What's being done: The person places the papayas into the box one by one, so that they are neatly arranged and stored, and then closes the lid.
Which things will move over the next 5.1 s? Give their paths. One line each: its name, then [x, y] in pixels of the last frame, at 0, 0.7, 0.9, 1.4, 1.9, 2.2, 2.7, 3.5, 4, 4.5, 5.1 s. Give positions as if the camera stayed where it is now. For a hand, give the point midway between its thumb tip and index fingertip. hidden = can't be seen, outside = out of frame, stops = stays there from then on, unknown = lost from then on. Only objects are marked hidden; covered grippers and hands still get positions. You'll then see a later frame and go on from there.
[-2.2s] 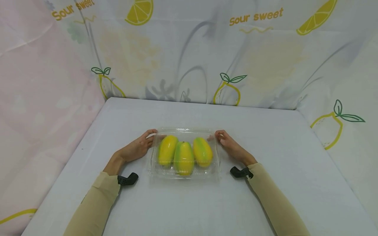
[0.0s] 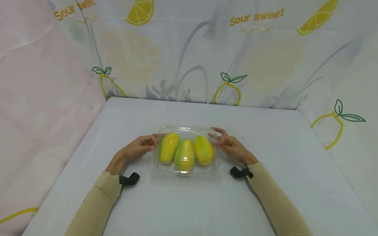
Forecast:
right hand: [213, 147] [217, 150] [216, 155] [214, 162] [214, 163] [213, 161] [214, 156] stops

